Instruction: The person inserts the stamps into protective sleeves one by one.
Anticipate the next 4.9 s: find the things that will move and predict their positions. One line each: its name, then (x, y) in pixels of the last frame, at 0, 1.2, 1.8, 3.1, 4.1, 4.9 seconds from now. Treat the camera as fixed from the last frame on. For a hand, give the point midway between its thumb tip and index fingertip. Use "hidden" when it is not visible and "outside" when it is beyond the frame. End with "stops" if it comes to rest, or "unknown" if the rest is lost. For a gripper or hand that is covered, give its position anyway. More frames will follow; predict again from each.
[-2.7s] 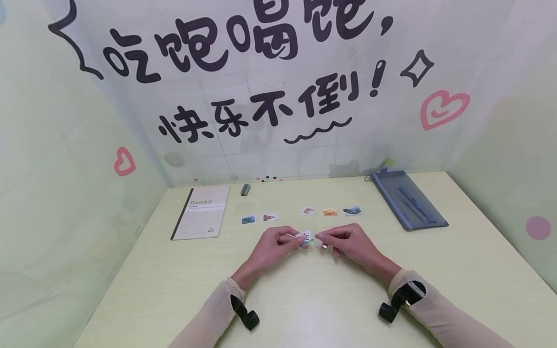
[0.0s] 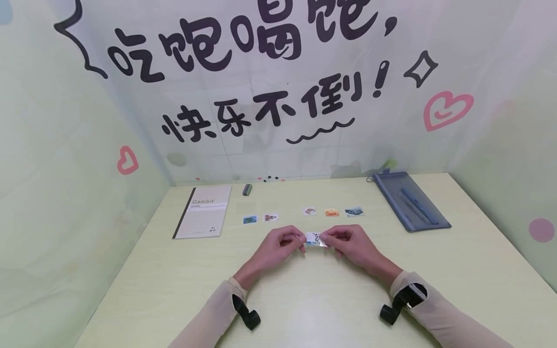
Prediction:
white and teal stamp: (313, 239) (313, 244) (314, 245) (314, 244) (313, 248) (290, 213)
clear plastic sleeve: (319, 241) (317, 246) (317, 247) (317, 246) (316, 250) (292, 214)
left hand: (307, 243) (310, 246) (310, 246) (310, 245) (303, 238) (269, 216)
right hand: (322, 240) (320, 245) (320, 246) (320, 246) (317, 250) (291, 212)

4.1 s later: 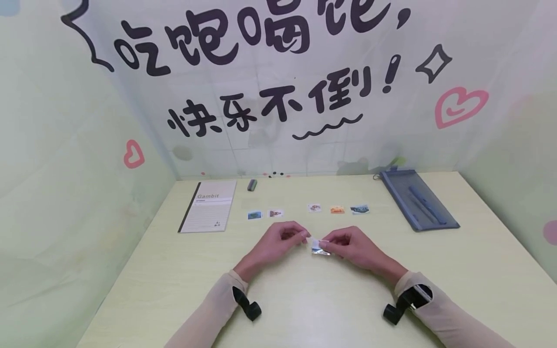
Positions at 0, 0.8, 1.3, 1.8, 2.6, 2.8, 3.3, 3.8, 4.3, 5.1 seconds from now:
white and teal stamp: (319, 246) (296, 211) stops
clear plastic sleeve: (321, 248) (297, 212) stops
white stamp with brown figure: (276, 214) (276, 214) (275, 213) (277, 212) (275, 212) (275, 212) (275, 212) (287, 216) (310, 235) (315, 237)
clear plastic sleeve: (276, 201) (276, 201) (276, 201) (276, 201) (276, 201) (276, 201) (278, 200) (298, 200) (325, 229) (330, 236)
left hand: (309, 236) (274, 213) (274, 214) (278, 212) (275, 211) (275, 212) (275, 211) (287, 217) (308, 236) (312, 241)
right hand: (322, 248) (296, 209) (293, 209) (293, 209) (280, 201) (280, 203) (282, 199) (304, 200) (330, 228) (335, 235)

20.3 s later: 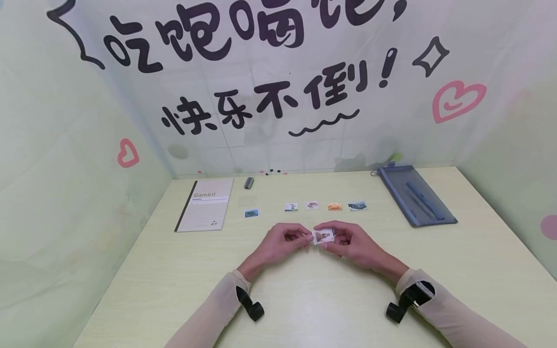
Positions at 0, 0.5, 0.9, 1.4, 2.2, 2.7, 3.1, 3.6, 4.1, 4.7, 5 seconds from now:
white stamp with brown figure: (323, 236) (323, 238) (317, 237) (293, 223) (269, 208) (269, 209) (267, 209) (267, 209) (267, 209) (267, 209) hidden
clear plastic sleeve: (326, 236) (324, 238) (319, 237) (294, 223) (270, 208) (269, 209) (268, 209) (268, 209) (268, 209) (268, 209) hidden
blue stamp: (252, 213) (252, 213) (252, 213) (251, 213) (251, 213) (250, 213) (243, 210) (242, 202) (243, 202) (261, 206) (275, 211)
clear plastic sleeve: (248, 200) (248, 200) (248, 200) (248, 200) (248, 200) (248, 200) (248, 200) (248, 200) (249, 198) (269, 193) (286, 202)
left hand: (315, 241) (315, 244) (311, 243) (268, 220) (252, 213) (251, 214) (243, 205) (240, 199) (241, 199) (259, 204) (274, 210)
right hand: (321, 240) (320, 241) (318, 235) (292, 220) (269, 207) (268, 208) (262, 203) (251, 201) (252, 201) (271, 190) (292, 203)

